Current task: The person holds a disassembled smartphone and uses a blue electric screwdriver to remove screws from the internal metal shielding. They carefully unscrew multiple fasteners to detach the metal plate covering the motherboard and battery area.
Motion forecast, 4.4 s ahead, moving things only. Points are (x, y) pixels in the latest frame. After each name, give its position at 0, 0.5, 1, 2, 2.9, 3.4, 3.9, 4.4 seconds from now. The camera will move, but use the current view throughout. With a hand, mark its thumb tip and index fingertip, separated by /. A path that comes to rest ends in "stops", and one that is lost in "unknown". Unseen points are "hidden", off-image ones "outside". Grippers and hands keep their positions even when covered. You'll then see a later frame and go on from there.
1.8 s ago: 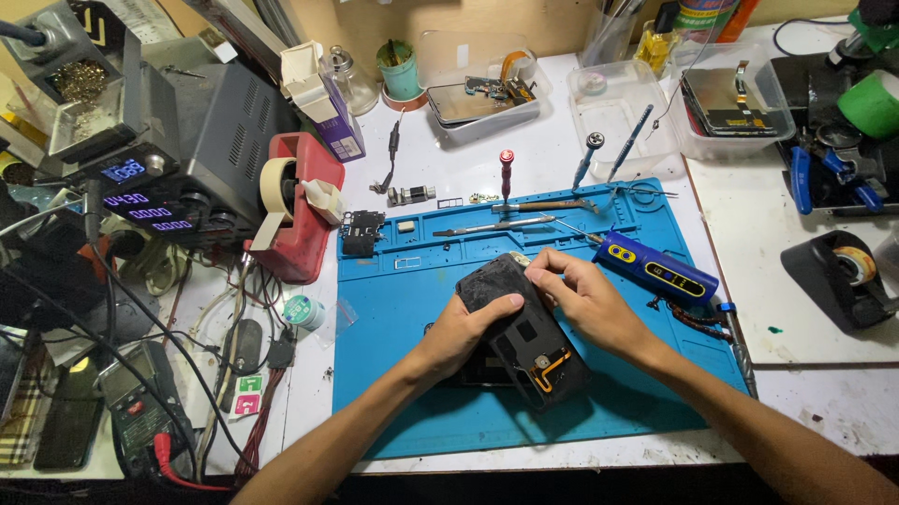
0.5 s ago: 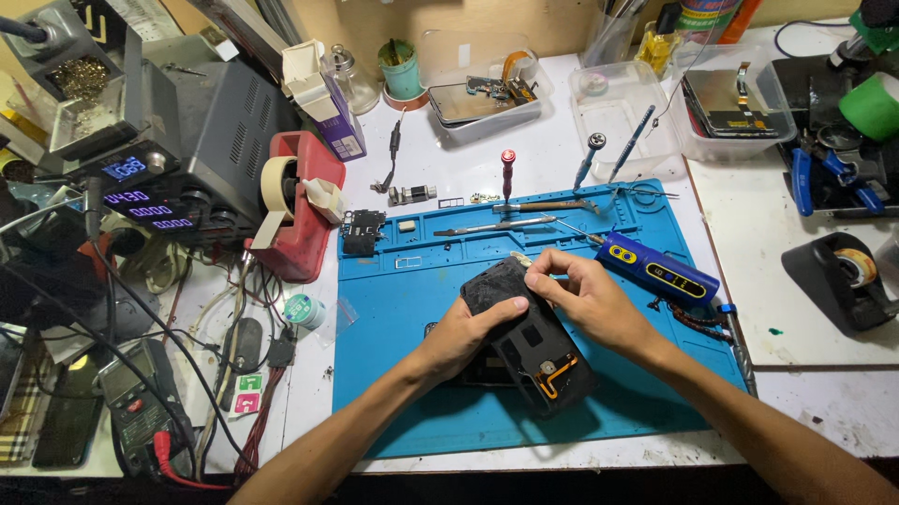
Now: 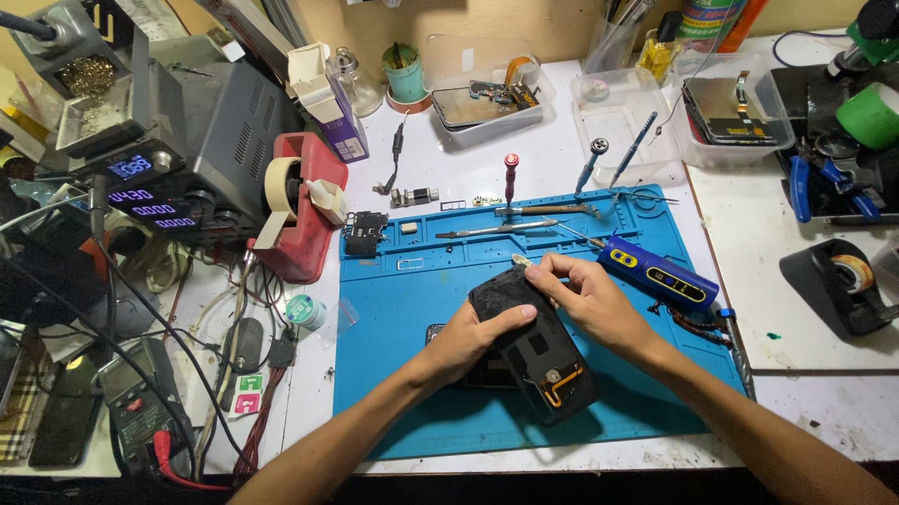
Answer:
black phone display panel with orange flex cable: (532, 345) (536, 348) (536, 346) (535, 352) (542, 354) (540, 347) (547, 357) (539, 338)
left hand: (534, 307)/(542, 312) (538, 315)/(544, 317) (537, 310)/(543, 314) (539, 316)/(547, 318) (547, 318)/(555, 327) (547, 313)/(557, 322) (546, 325)/(547, 326) (540, 308)/(539, 292)
right hand: (529, 272)/(540, 301) (532, 268)/(548, 305) (533, 280)/(523, 272) (530, 273)/(531, 290) (534, 269)/(539, 293) (534, 274)/(531, 275) (548, 268)/(565, 298) (547, 275)/(540, 274)

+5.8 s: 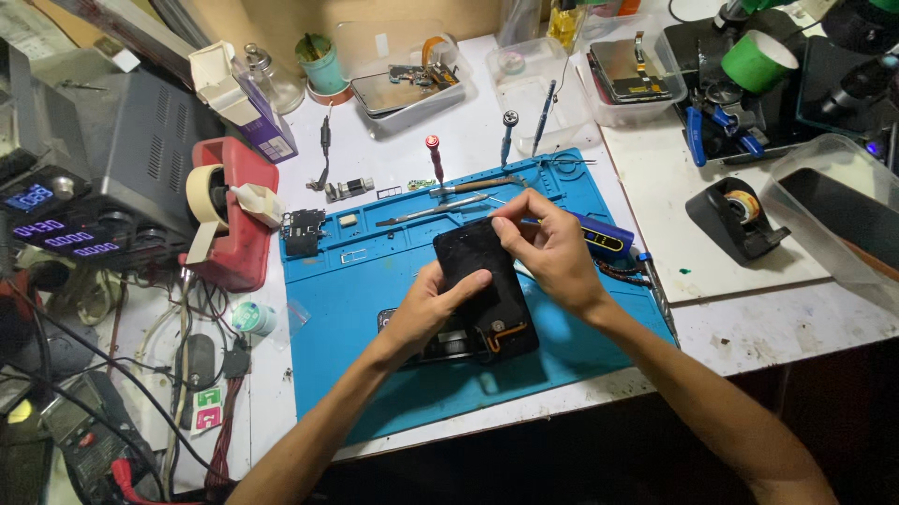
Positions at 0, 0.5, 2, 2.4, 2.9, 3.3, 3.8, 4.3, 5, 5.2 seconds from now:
black phone display panel with orange flex cable: (486, 290) (637, 340) (621, 386) (612, 361) (620, 370) (608, 357) (610, 354) (605, 355) (596, 339) (574, 313)
left hand: (492, 271)/(496, 272) (675, 326)/(679, 320) (660, 370)/(665, 371) (649, 336)/(650, 339) (668, 351)/(671, 352) (650, 342)/(652, 345) (632, 337)/(633, 342) (631, 328)/(637, 332) (619, 309)/(623, 310) (595, 279)/(595, 280)
right hand: (497, 221)/(492, 215) (711, 309)/(707, 309) (704, 341)/(676, 362) (679, 332)/(665, 325) (690, 323)/(664, 336) (674, 320)/(665, 314) (672, 313)/(657, 322) (672, 302)/(653, 319) (647, 293)/(639, 290) (618, 254)/(612, 252)

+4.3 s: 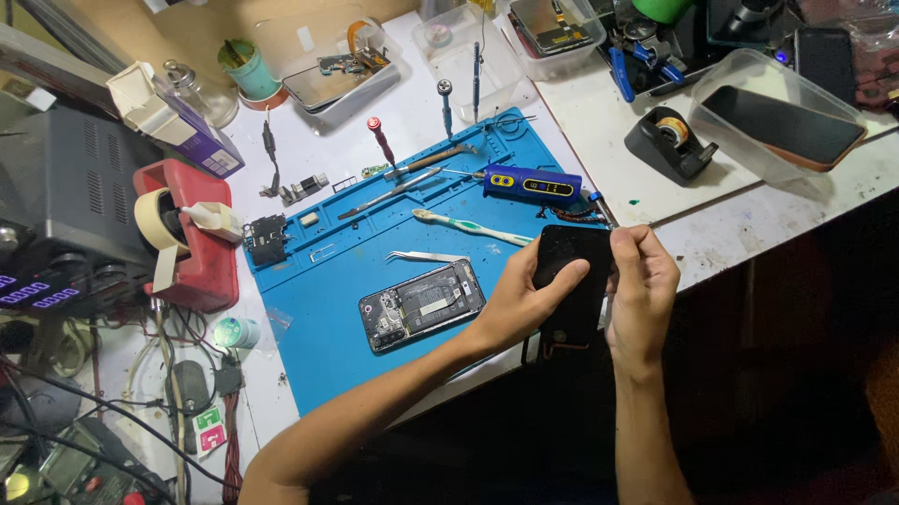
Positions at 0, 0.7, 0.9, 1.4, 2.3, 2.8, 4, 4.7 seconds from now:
black phone display panel with orange flex cable: (570, 292) (560, 280) (536, 262) (432, 238) (421, 248) (424, 248) (423, 249) (433, 247)
left hand: (585, 261)/(591, 263) (573, 247)/(577, 247) (547, 224)/(547, 226) (426, 202)/(426, 204) (413, 212)/(414, 214) (421, 213)/(419, 215) (418, 222)/(415, 218) outside
right hand: (619, 233)/(607, 251) (597, 229)/(589, 228) (565, 200)/(560, 200) (429, 173)/(437, 186) (422, 179)/(428, 194) (431, 184)/(428, 194) (421, 181)/(435, 202) (424, 177)/(431, 197)

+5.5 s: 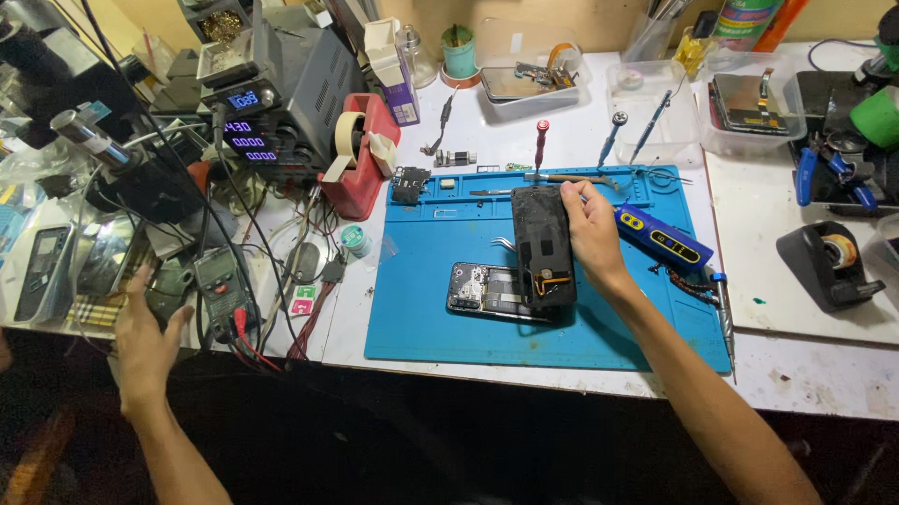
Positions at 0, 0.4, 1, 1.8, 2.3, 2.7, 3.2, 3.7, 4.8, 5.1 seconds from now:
black phone display panel with orange flex cable: (544, 245) (543, 248) (543, 247) (550, 244) (550, 238) (543, 242) (523, 248) (510, 220) (462, 224) (451, 225)
teal smartphone with exposed back: (169, 290) (168, 292) (125, 345) (467, 275) (502, 268) (492, 270) (460, 272) (453, 153) (480, 187) (506, 218)
left hand: (187, 311)/(149, 275) (186, 311)/(146, 296) (146, 373)/(89, 345) (429, 304)/(490, 271) (464, 297)/(517, 250) (452, 278)/(507, 249) (423, 262)/(480, 251) (422, 129)/(480, 131) (461, 169)/(514, 190) (492, 196)/(541, 229)
right hand: (565, 186)/(561, 205) (563, 186)/(560, 207) (562, 187)/(564, 206) (577, 186)/(572, 203) (569, 185)/(560, 202) (559, 191)/(550, 200) (545, 212)/(545, 192) (556, 193)/(562, 201) (616, 200)/(622, 199) (625, 242)/(639, 204)

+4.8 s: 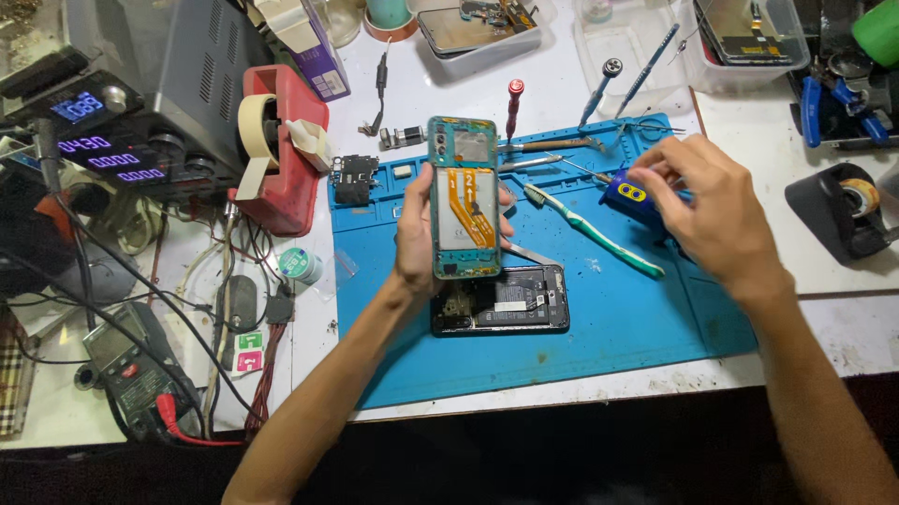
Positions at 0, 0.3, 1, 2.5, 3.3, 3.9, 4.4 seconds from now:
teal smartphone with exposed back: (465, 198) (504, 232) (480, 212) (490, 226) stops
blue electric screwdriver: (649, 201) (660, 203) (634, 189) (592, 234) stops
left hand: (427, 166)/(501, 183) (474, 195)/(543, 230) (445, 178)/(515, 199) (497, 200)/(498, 166) (515, 216)/(506, 163) (502, 207)/(497, 163) (502, 205)/(500, 165)
right hand: (631, 178)/(636, 175) (636, 222)/(645, 171) (606, 206)/(591, 186) (567, 248)/(568, 201) stops

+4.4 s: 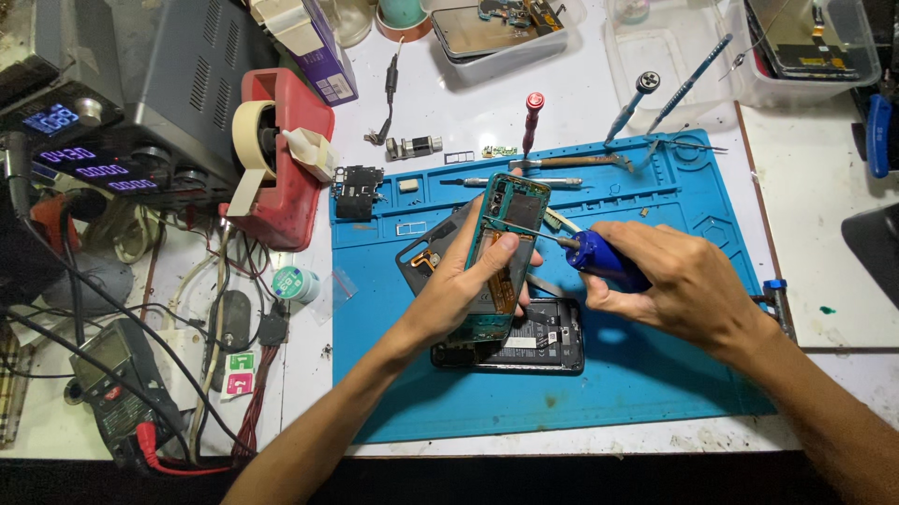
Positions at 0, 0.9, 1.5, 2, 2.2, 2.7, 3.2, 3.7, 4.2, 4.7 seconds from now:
blue electric screwdriver: (612, 261) (606, 267) (606, 270) (606, 273) (606, 273) (606, 276) (609, 272) (607, 275) (604, 275) (602, 280)
left hand: (512, 242)/(514, 191) (512, 240)/(520, 201) (514, 244)/(516, 199) (517, 243)/(519, 196) (516, 244)/(520, 194) (530, 258)/(528, 198) (446, 213)/(537, 211) (444, 215)/(531, 191) (439, 214)/(530, 194) (434, 214)/(523, 193)
right hand: (589, 285)/(596, 235) (582, 296)/(586, 239) (585, 295)/(585, 245) (585, 299)/(586, 251) (583, 303)/(585, 252) (582, 312)/(586, 250) (584, 302)/(591, 250) (584, 312)/(588, 251) (581, 314)/(587, 251) (580, 321)/(582, 259)

